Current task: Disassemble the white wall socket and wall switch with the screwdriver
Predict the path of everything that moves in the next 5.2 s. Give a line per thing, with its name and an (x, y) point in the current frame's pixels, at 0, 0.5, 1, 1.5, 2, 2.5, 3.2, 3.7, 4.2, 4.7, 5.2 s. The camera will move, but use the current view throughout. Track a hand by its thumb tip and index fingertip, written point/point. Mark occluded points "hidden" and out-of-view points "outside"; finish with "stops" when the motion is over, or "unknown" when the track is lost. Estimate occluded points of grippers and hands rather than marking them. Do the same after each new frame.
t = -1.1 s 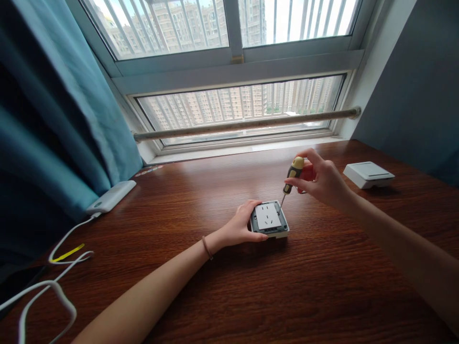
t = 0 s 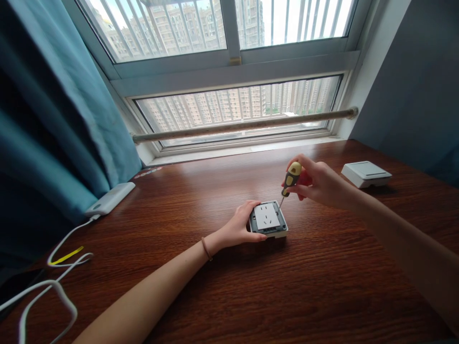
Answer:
right hand: (285, 191)/(290, 177) (280, 184)/(285, 170) (285, 176)/(288, 162) (286, 180)/(282, 164) (290, 177)/(283, 165) (296, 169)/(287, 157) (293, 173)/(289, 162) (290, 173)/(288, 165) (291, 178)/(284, 170) (295, 174)/(284, 164) (295, 170)/(287, 162)

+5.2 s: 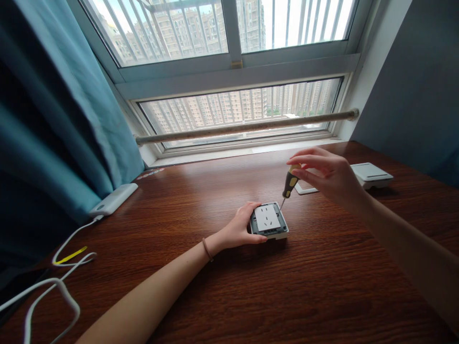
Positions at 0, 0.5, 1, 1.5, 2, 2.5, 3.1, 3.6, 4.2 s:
right hand: (295, 172)/(287, 164) (292, 177)/(285, 162) (289, 178)/(285, 166) (291, 179)/(284, 169) (293, 181)/(282, 171) (296, 177)/(285, 164) (290, 179)/(285, 167) (288, 183)/(284, 167) (294, 176)/(283, 163)

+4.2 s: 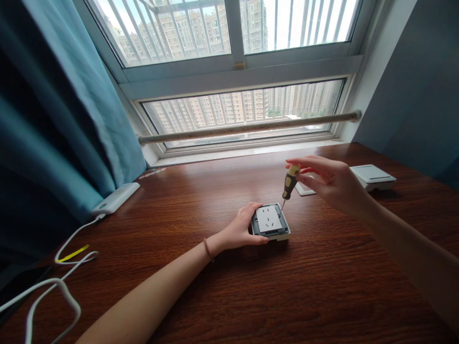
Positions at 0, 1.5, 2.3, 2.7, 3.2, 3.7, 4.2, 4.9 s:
right hand: (296, 177)/(285, 164) (295, 175)/(286, 162) (295, 173)/(292, 153) (291, 174)/(292, 161) (293, 175)/(290, 157) (296, 172)/(291, 155) (295, 174)/(293, 154) (293, 174)/(291, 160)

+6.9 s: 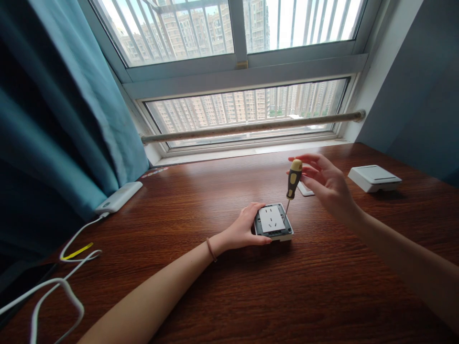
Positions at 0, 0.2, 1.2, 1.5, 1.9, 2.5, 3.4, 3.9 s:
yellow and black screwdriver: (291, 188) (290, 189) (324, 221) (326, 223) (323, 222) (324, 222) (319, 235) (316, 235)
small metal screw: hidden hidden hidden hidden hidden hidden (206, 189) (185, 197)
left hand: (272, 244)/(270, 206) (272, 245)/(271, 206) (275, 239)/(275, 206) (278, 237)/(276, 207) (281, 236)/(281, 209) (285, 215)/(282, 217) (205, 186)/(206, 188) (188, 195)/(187, 196)
right hand: (299, 175)/(298, 161) (296, 180)/(294, 159) (301, 218)/(290, 214) (301, 220)/(287, 214) (302, 213)/(292, 208) (301, 214)/(297, 211) (288, 219)/(299, 219) (287, 217)/(299, 219)

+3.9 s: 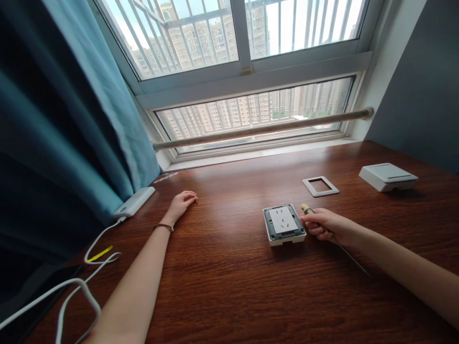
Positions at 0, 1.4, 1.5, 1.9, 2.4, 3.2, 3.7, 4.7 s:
yellow and black screwdriver: (330, 236) (328, 236) (327, 238) (324, 239) (324, 241) (325, 238) (325, 240) (325, 245)
left hand: (198, 199)/(198, 199) (279, 244)/(273, 208) (277, 246)/(271, 208) (279, 244)/(275, 210) (285, 253)/(277, 213) (279, 226)/(281, 215) (273, 220)/(266, 204) (273, 220)/(272, 220)
right hand: (299, 218)/(311, 220) (298, 219)/(304, 220) (297, 220)/(304, 220) (295, 219)/(299, 221) (294, 218)/(301, 223) (299, 217)/(304, 218) (299, 219)/(306, 220) (296, 224)/(303, 227)

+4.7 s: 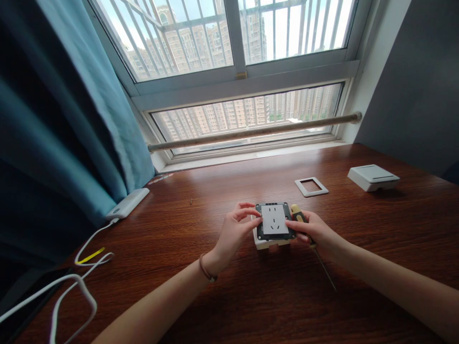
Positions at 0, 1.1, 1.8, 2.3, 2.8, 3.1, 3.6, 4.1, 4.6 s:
yellow and black screwdriver: (311, 242) (313, 242) (317, 226) (320, 220) (317, 225) stops
white and grey socket module: (274, 219) (277, 215) (287, 200) (291, 195) (288, 201) stops
white socket back box: (271, 240) (271, 240) (274, 231) (240, 207) (155, 201) (158, 202) (163, 200) stops
small metal screw: (261, 219) hidden (192, 202) stops
left hand: (263, 219)/(262, 219) (196, 200)/(193, 198) (267, 230)/(261, 226) (237, 210)/(233, 211) (144, 200)/(145, 206) (146, 203)/(149, 207) (151, 199)/(150, 200) unknown
right hand: (285, 222)/(291, 226) (288, 217)/(297, 222) (297, 204)/(304, 207) (301, 199)/(308, 202) (298, 203)/(306, 206) stops

